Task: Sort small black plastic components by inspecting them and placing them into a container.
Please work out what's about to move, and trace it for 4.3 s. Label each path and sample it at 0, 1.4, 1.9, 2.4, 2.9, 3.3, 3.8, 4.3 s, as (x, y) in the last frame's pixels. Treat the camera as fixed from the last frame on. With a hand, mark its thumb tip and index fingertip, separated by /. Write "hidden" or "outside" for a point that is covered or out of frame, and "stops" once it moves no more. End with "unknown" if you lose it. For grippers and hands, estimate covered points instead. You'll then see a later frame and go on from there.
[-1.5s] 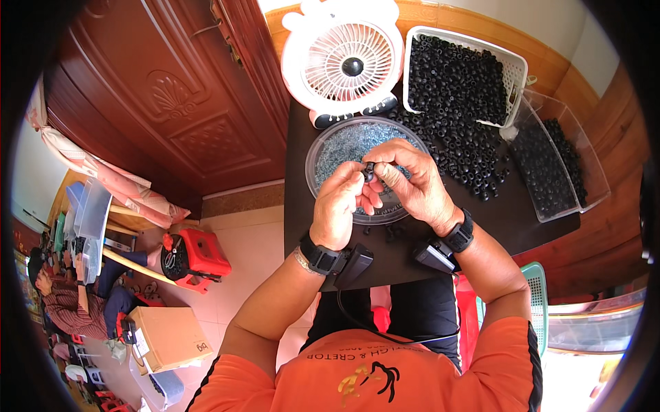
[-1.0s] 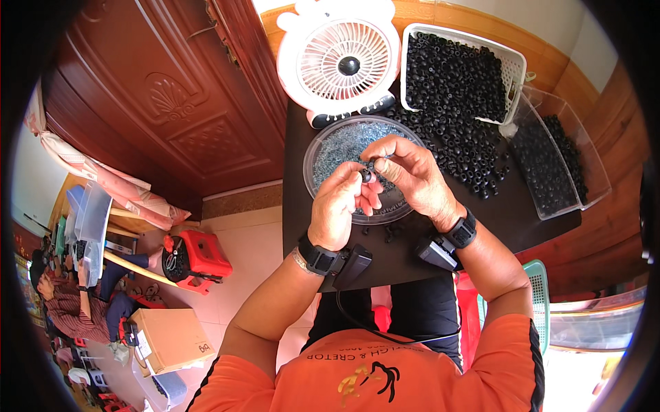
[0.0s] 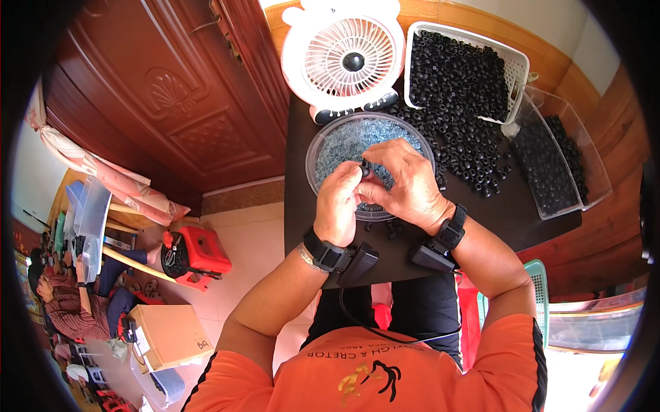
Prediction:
black plastic cap: (365, 171) (369, 178) (374, 178) (374, 182) (403, 227) (407, 335) (390, 411) (384, 325)
left hand: (354, 168)/(370, 172) (359, 169)/(375, 178) (363, 173)/(378, 185) (363, 174)/(377, 190) (384, 225)/(406, 230) (396, 335)/(419, 320) (374, 411)/(402, 402) (370, 315)/(382, 328)
right hand: (366, 184)/(371, 157) (370, 186)/(371, 165) (375, 186)/(377, 165) (372, 189)/(372, 171) (397, 249)/(401, 214) (394, 348)/(409, 334) outside (380, 330)/(385, 321)

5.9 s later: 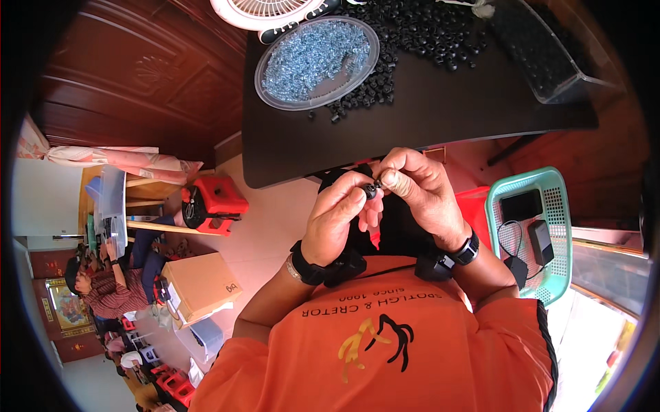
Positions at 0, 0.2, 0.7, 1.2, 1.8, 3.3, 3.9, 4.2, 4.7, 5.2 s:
black plastic cap: (369, 191) (369, 184) (357, 192) (341, 203) (349, 197) (348, 192) (347, 196) (348, 191) (351, 183) (348, 189)
small black plastic insert: (378, 183) (378, 175) (365, 180) (342, 196) (343, 192) (346, 182) (345, 189) hidden hidden hidden
left hand: (358, 187)/(377, 195) (355, 180)/(376, 187) (342, 187)/(368, 191) (325, 199)/(356, 202) (331, 187)/(362, 198) (326, 184)/(357, 186) (328, 189)/(356, 193) (329, 183)/(356, 190) (338, 181)/(360, 192) (339, 180)/(360, 190)
right hand: (388, 173)/(381, 180) (387, 167)/(379, 169) (376, 181)/(366, 173) (356, 194)/(343, 190) (358, 197)/(350, 194) (342, 203)/(345, 173) (340, 204)/(341, 179) (338, 201)/(335, 179) (356, 192)/(352, 171) (351, 193)/(348, 175)

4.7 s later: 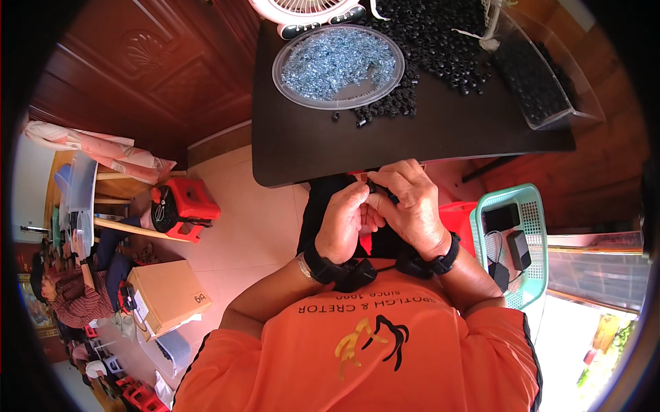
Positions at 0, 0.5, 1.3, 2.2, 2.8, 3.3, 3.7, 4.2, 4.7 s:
black plastic cap: hidden hidden hidden hidden hidden hidden hidden (364, 160) (339, 175)
left hand: (360, 184)/(379, 197) (364, 183)/(381, 194) (366, 185)/(383, 204) (355, 180)/(380, 188) (284, 147)/(310, 145) (279, 131)/(298, 134) (285, 130)/(301, 134) (347, 153)/(364, 154) (324, 173)/(349, 172)
right hand: (374, 196)/(376, 176) (371, 197)/(375, 178) (377, 196)/(380, 175) (359, 195)/(363, 170) (549, 70)/(561, 57) (474, 88)/(479, 84) (455, 92)/(458, 84) (373, 173)/(359, 131) (345, 188)/(340, 167)

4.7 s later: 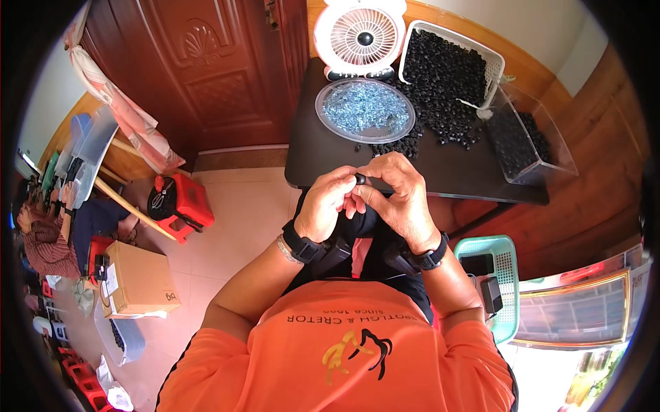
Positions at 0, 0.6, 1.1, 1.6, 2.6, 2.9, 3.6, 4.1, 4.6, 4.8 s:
black plastic cap: (360, 179) (327, 164) (342, 159) (345, 160) (369, 167) (362, 165) (346, 159) (360, 168) (362, 170) (366, 177)
left hand: (351, 175)/(366, 181) (321, 164)/(330, 167) (338, 156)/(344, 161) (341, 159)/(346, 164) (364, 161)/(370, 170) (359, 169)/(365, 176) (342, 157)/(348, 161) (355, 164)/(364, 169) (357, 168)/(365, 172) (360, 171)/(368, 177)
right hand: (362, 190)/(364, 171) (396, 171)/(398, 161) (389, 123)/(388, 120) (385, 113)/(382, 112) (372, 160)/(373, 159) (367, 186)/(365, 163) (378, 160)/(377, 156) (376, 146)/(368, 149) (385, 148)/(377, 148) (374, 162)/(372, 161)

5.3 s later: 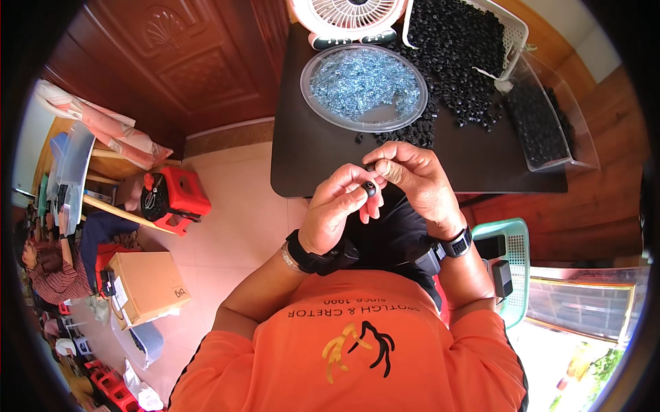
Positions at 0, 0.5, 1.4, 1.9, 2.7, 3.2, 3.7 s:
right hand: (380, 166)/(367, 161) (384, 168)/(371, 164) (378, 178)/(371, 178) (362, 192)/(369, 166) (370, 189)/(377, 162) (363, 191)/(369, 165) (362, 199)/(370, 170)

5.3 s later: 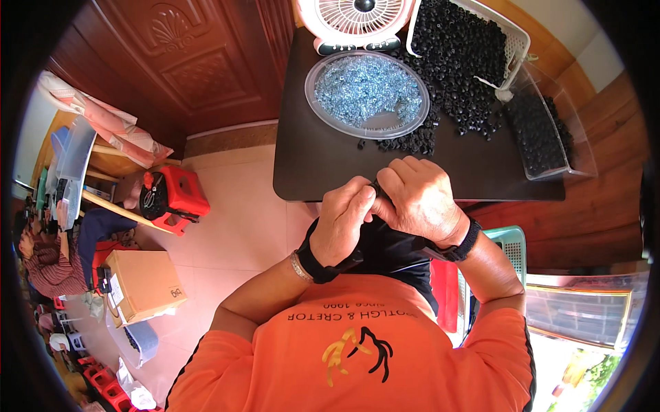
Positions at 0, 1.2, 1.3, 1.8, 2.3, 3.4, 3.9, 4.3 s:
black plastic cap: hidden hidden hidden hidden (455, 113) hidden (355, 180) (344, 171)
left hand: (369, 188)/(377, 198) (341, 168)/(355, 179) (340, 167)/(354, 178) (338, 165)/(353, 177) (341, 166)/(355, 177) (353, 181)/(371, 192) (349, 179)/(363, 186) (336, 173)/(348, 180)
right hand: (370, 197)/(394, 189) (498, 100)/(497, 97) (484, 107)/(483, 104) (476, 114)/(475, 110) (456, 119)/(457, 111) (367, 190)/(370, 175) (360, 193)/(358, 173) (397, 101)/(393, 97)

